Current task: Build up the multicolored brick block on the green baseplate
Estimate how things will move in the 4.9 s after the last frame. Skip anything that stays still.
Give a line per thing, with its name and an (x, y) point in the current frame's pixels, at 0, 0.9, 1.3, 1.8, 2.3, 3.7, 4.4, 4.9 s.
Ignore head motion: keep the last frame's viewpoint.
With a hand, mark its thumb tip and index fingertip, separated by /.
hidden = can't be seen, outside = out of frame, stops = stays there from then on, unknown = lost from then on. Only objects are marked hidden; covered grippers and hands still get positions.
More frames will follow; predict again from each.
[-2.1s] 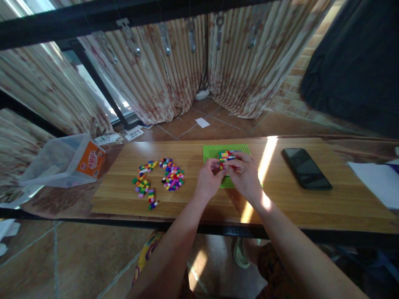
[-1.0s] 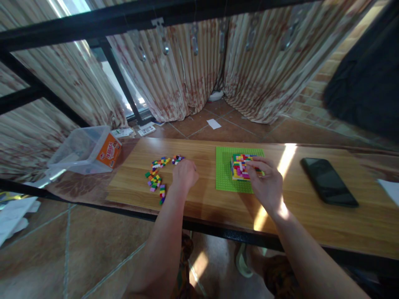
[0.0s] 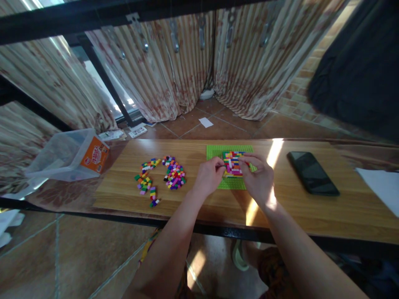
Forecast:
left hand: (224, 168)/(226, 168) (228, 165)/(224, 167) (228, 164)/(225, 167) (195, 166)/(198, 166) (179, 184)/(187, 183) (224, 170)/(226, 170) (226, 164)/(225, 169) (225, 164)/(225, 170)
right hand: (243, 162)/(238, 160) (239, 163)/(234, 162) (239, 164)/(234, 164) stops

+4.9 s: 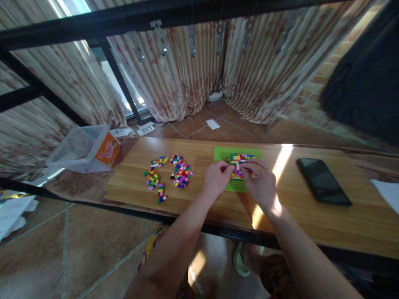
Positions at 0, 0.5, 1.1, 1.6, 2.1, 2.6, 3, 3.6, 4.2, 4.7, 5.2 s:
green baseplate with multicolored brick block: (238, 169) (238, 169) (238, 169) (238, 169) (238, 169) (238, 169) (238, 169) (241, 171) (229, 180) stops
small pink brick: hidden hidden (206, 169) (232, 171) (233, 170) (233, 171) (232, 171) hidden hidden hidden hidden
left hand: (232, 166)/(232, 172) (190, 174)/(194, 172) (207, 170)/(208, 171) (231, 175)/(232, 175) (234, 175)/(234, 174) (232, 174)/(234, 169) (232, 174)/(233, 169) (234, 175)/(231, 168) (210, 167)/(217, 163) (185, 172)/(188, 170) (191, 170)/(191, 171)
right hand: (244, 168)/(239, 167) (244, 168)/(238, 167) (244, 168)/(239, 168) (244, 168)/(238, 167) (243, 168)/(238, 168) (235, 169)/(236, 167) (236, 168)/(234, 167) (251, 156)/(245, 155) (239, 166)/(238, 165) (239, 167)/(237, 168) (239, 168)/(236, 169)

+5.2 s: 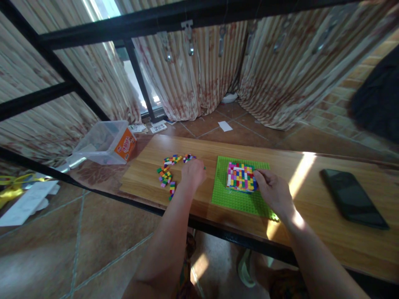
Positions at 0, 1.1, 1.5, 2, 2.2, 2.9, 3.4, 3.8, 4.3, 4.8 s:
left hand: (203, 170)/(203, 171) (232, 168)/(236, 170) (232, 169)/(237, 171) (231, 169)/(235, 170) (232, 168)/(236, 171) (233, 167)/(236, 169) (232, 168)/(236, 169) (207, 163)/(212, 162) (201, 169)/(208, 167) (216, 163)/(220, 161)

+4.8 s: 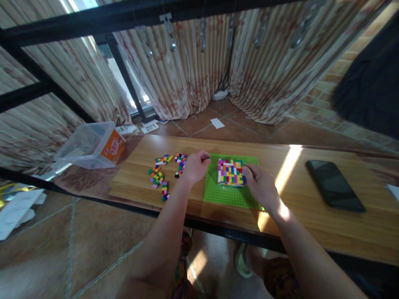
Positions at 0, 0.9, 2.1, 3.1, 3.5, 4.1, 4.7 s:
small purple brick: (209, 158) (219, 160) stops
left hand: (207, 161)/(211, 159) (216, 163)/(221, 162) (219, 163)/(221, 160) (220, 161)/(221, 160) (215, 162)/(221, 161) stops

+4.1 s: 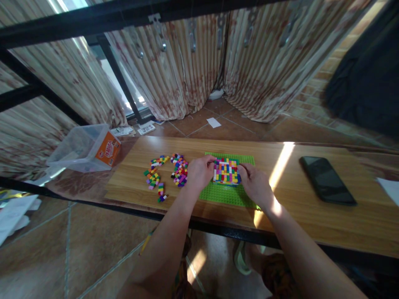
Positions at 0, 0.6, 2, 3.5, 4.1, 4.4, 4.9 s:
left hand: (212, 164)/(216, 161) (211, 162)/(215, 162) (168, 176)/(175, 174) (212, 165)/(216, 165) (214, 165)/(218, 165) (214, 164)/(218, 166) (217, 160)/(217, 163)

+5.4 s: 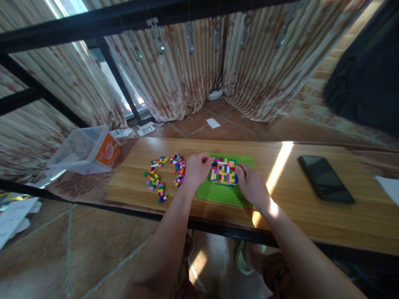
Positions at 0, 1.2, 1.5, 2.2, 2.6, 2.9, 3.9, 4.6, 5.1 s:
small black brick: hidden hidden hidden hidden hidden hidden (204, 158) (214, 160) (228, 163)
left hand: (211, 159)/(213, 164) (213, 163)/(216, 166) (213, 167)/(215, 165) (213, 167)/(215, 166) (170, 158)/(174, 152) (173, 159)/(179, 157) (202, 158)/(204, 156) (215, 161)/(214, 154) (232, 169)/(228, 166)

